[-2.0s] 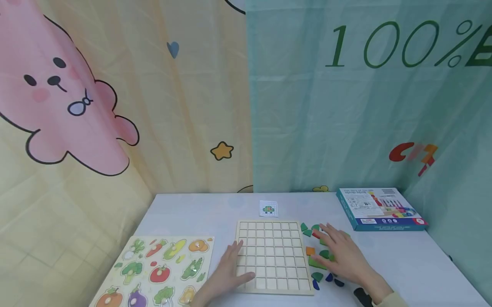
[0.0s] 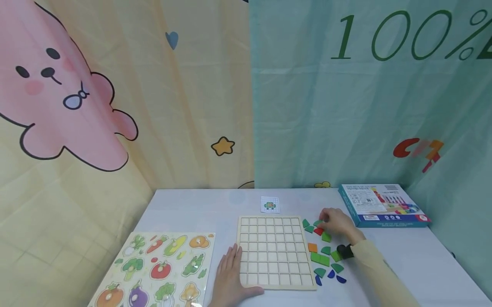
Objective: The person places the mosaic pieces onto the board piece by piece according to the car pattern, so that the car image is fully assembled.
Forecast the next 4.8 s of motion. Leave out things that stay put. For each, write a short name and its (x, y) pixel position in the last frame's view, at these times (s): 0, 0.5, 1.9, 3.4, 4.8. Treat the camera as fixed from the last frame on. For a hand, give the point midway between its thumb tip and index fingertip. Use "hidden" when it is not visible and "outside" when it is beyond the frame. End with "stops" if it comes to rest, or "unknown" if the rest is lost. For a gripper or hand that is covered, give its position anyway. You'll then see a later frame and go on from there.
green quarter-circle tile: (317, 223) (318, 225) (264, 235) stops
right hand: (319, 226) (319, 225) (264, 234) (262, 236) (320, 233)

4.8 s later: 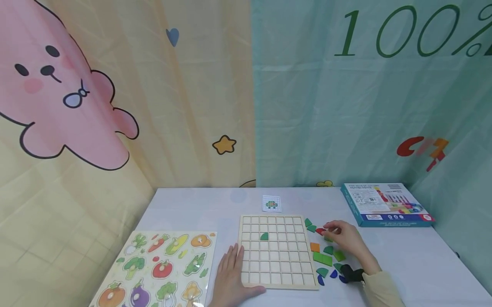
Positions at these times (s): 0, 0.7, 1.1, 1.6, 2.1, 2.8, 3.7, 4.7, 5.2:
light green square tile: (328, 237) (328, 236) (330, 237) (308, 236) (280, 236) (273, 236) stops
right hand: (323, 233) (328, 239) (330, 241) (306, 237) (280, 236) (272, 235) (274, 237) (312, 230) (313, 230)

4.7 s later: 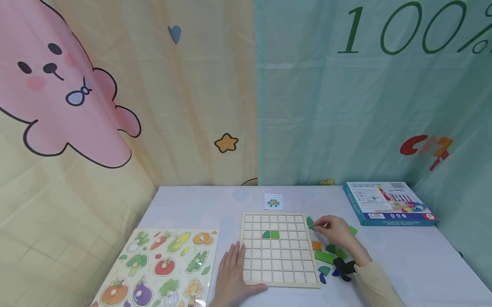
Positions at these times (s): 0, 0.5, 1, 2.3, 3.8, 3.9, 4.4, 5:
green quarter-circle tile: (312, 227) (313, 226) (314, 226) (289, 230) (283, 235) stops
right hand: (314, 229) (315, 229) (316, 230) (289, 232) (284, 237) (285, 237) (295, 234) (312, 224)

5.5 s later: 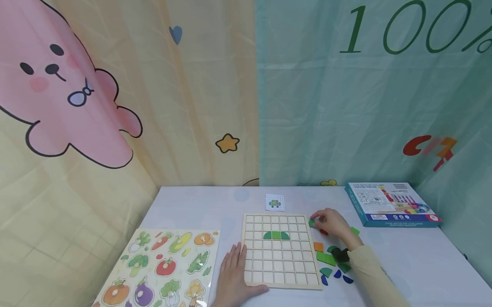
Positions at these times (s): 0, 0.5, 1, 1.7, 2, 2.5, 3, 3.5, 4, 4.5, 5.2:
green quarter-circle tile: (311, 223) (313, 224) (315, 225) (292, 233) (273, 240) (260, 243) stops
right hand: (312, 224) (313, 226) (315, 227) (291, 235) (273, 242) (260, 243) (257, 244) (257, 244) (258, 243) (258, 244) (268, 242)

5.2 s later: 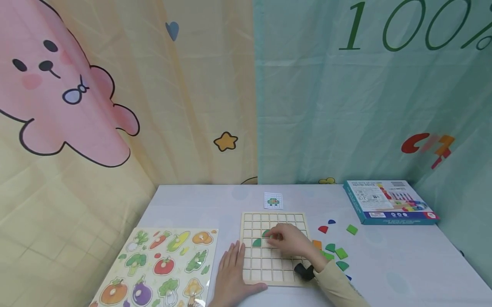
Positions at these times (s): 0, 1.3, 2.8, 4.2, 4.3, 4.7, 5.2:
light green square tile: hidden (319, 252) (308, 241) (266, 242) stops
right hand: (266, 241) (321, 256) (307, 244) (266, 242) (266, 242) (266, 243) (273, 243)

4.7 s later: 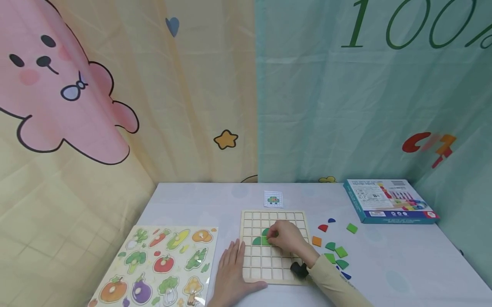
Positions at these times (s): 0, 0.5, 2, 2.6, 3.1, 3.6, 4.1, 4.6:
orange square tile: (317, 241) (317, 241) (316, 241) (317, 241) (318, 240) (303, 240) (282, 241) (276, 241)
right hand: (266, 242) (273, 242) (312, 242) (314, 243) (314, 242) (300, 242) (279, 243) (274, 243)

